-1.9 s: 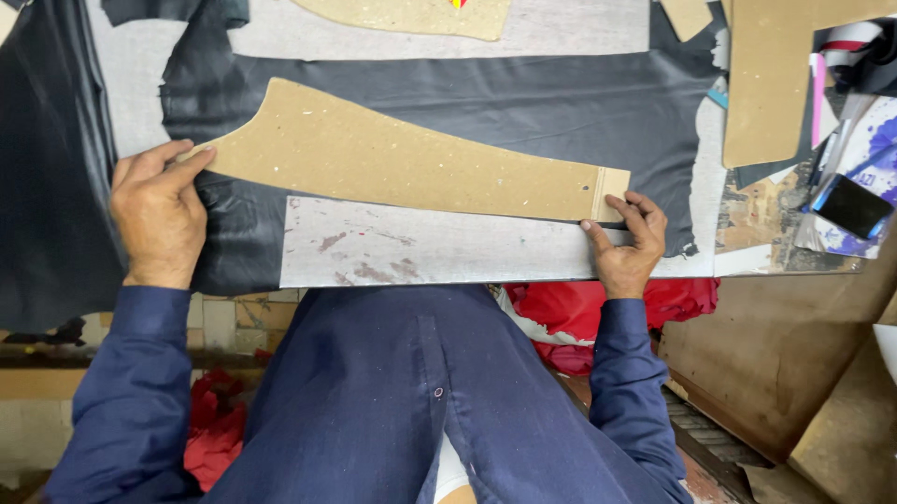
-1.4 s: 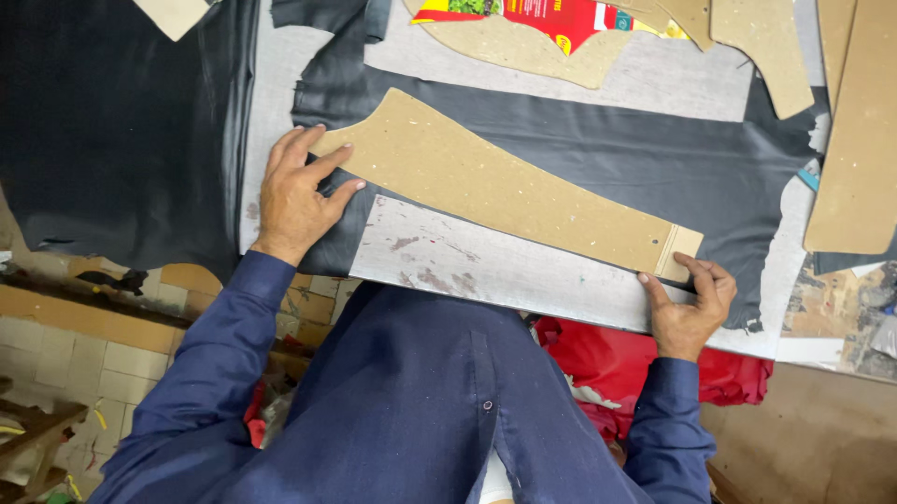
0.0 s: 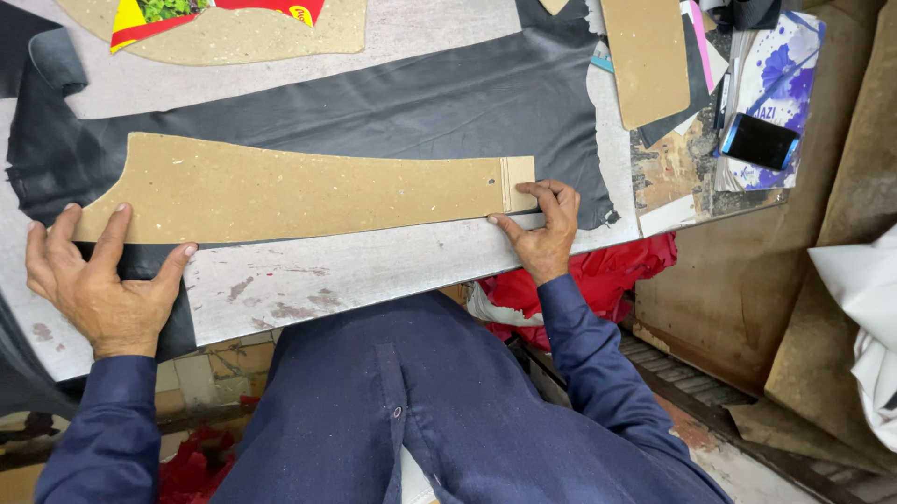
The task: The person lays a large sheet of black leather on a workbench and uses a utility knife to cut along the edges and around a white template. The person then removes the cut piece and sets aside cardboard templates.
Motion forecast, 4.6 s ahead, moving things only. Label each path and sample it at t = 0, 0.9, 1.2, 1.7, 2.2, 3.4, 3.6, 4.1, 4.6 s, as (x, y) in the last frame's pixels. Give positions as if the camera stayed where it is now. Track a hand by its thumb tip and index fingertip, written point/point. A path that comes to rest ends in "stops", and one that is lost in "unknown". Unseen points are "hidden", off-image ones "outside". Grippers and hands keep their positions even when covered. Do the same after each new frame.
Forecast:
left hand: (182, 265)/(129, 233) (196, 253)/(132, 218) (197, 252)/(131, 216) (195, 251)/(131, 215) (189, 246)/(122, 206) (194, 251)/(127, 213) (198, 254)/(132, 215) (198, 255)/(133, 217) (180, 251)/(119, 224)
right hand: (490, 222)/(521, 191) (493, 208)/(517, 188) (511, 176)/(524, 171) outside outside outside outside outside outside

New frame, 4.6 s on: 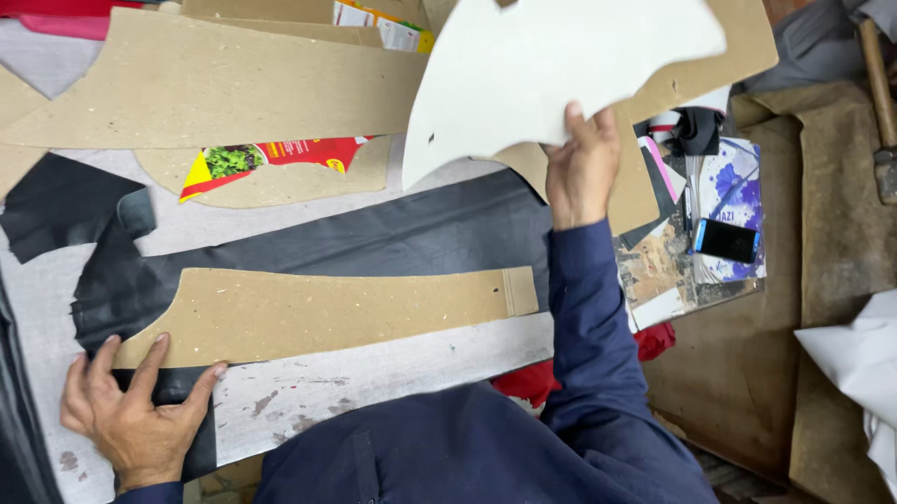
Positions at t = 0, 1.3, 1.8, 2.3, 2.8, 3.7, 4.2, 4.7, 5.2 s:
large white bat-shaped template: (547, 63) (154, 248) (237, 264) (431, 251) (481, 236) (258, 39) stops
bat-shaped template with red printed side and white side: (287, 155) (287, 155) (287, 155) (287, 155) (287, 155) (287, 155) (287, 155) (326, 134) (339, 145)
wide pale cardboard sleeve template: (224, 87) (224, 87) (224, 87) (224, 87) (224, 87) (274, 100) (265, 27) (265, 68) (265, 68)
narrow angled cardboard template with handwriting: (524, 161) (467, 64) outside outside stops
rounded speckled cardboard template: (273, 183) (273, 183) (273, 183) (273, 183) (273, 183) (273, 183) (273, 183) (301, 182) (229, 149)
left hand: (215, 373)/(165, 352) (88, 382)/(53, 345) (148, 373)/(130, 339) (321, 292)/(319, 257) (390, 274)/(389, 233) (282, 161)/(248, 57) (283, 76)/(276, 26) (307, 221)/(299, 133) (268, 203)/(286, 177)
right hand: (574, 112)/(587, 82) (509, 155)/(530, 107) (504, 0)/outside (609, 218)/(545, 215) (592, 241)/(587, 226) (453, 93)/(447, 97) (372, 126)/(373, 70) (334, 193)/(333, 136) (385, 218)/(376, 143)

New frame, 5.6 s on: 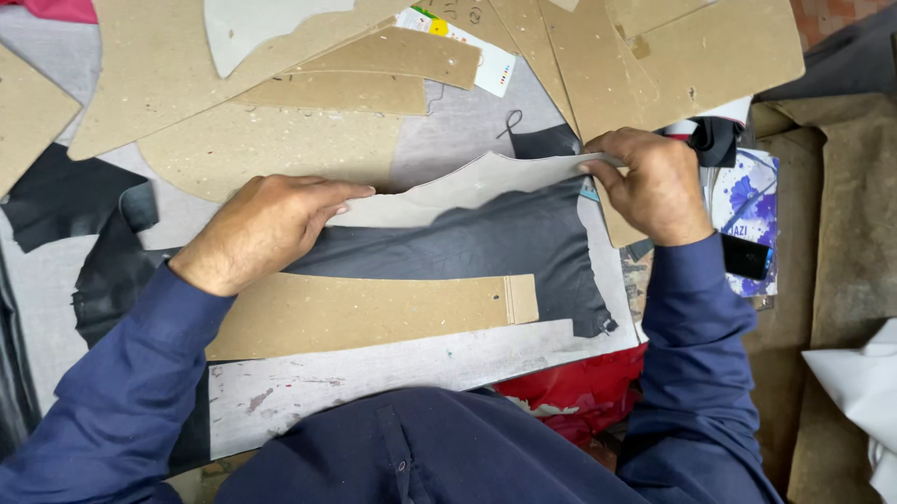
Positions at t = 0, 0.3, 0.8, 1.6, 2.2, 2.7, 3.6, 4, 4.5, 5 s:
bat-shaped template with red printed side and white side: (469, 189) (507, 221) (491, 225) (558, 218) (481, 256) (494, 249) (487, 242) (473, 210) (446, 150) outside
left hand: (331, 211)/(363, 190) (391, 195)/(400, 187) (381, 233)/(387, 222) (406, 287)/(409, 246) (395, 273)/(397, 245) (397, 261)/(394, 236) (385, 251)/(397, 231) (371, 243)/(378, 225) (337, 196)/(338, 170) (189, 50)/outside
right hand: (580, 173)/(588, 161) (615, 185)/(620, 170) (566, 233)/(587, 202) (578, 195)/(579, 181) (511, 208)/(500, 184) (575, 291)/(590, 264) (574, 275)/(590, 252) (574, 274)/(593, 252) (575, 276)/(588, 255) (525, 210)/(541, 181)

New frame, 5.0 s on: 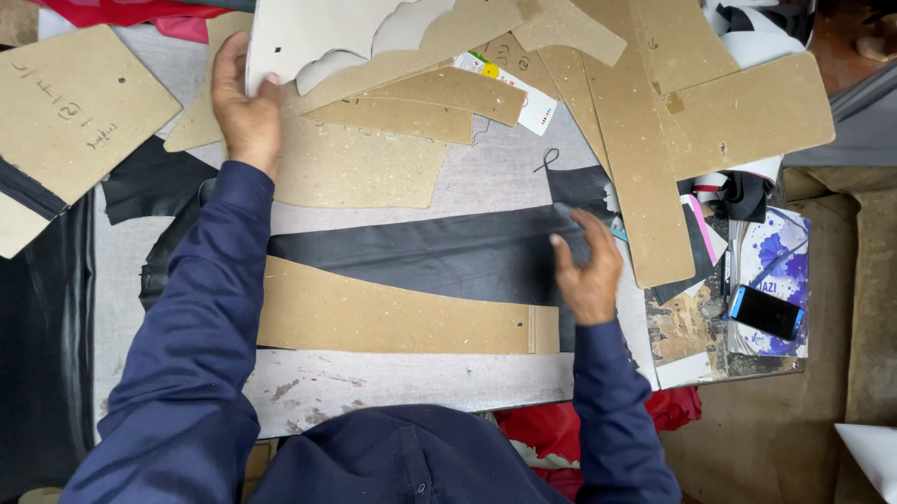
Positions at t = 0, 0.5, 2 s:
curved cardboard strip template: (442, 90) (426, 105) (507, 265)
left hand: (282, 72)/(241, 26) (309, 101)/(275, 58) (390, 282)/(399, 278)
right hand: (556, 240)/(573, 215) (477, 142)/(486, 82) (576, 288)/(600, 248)

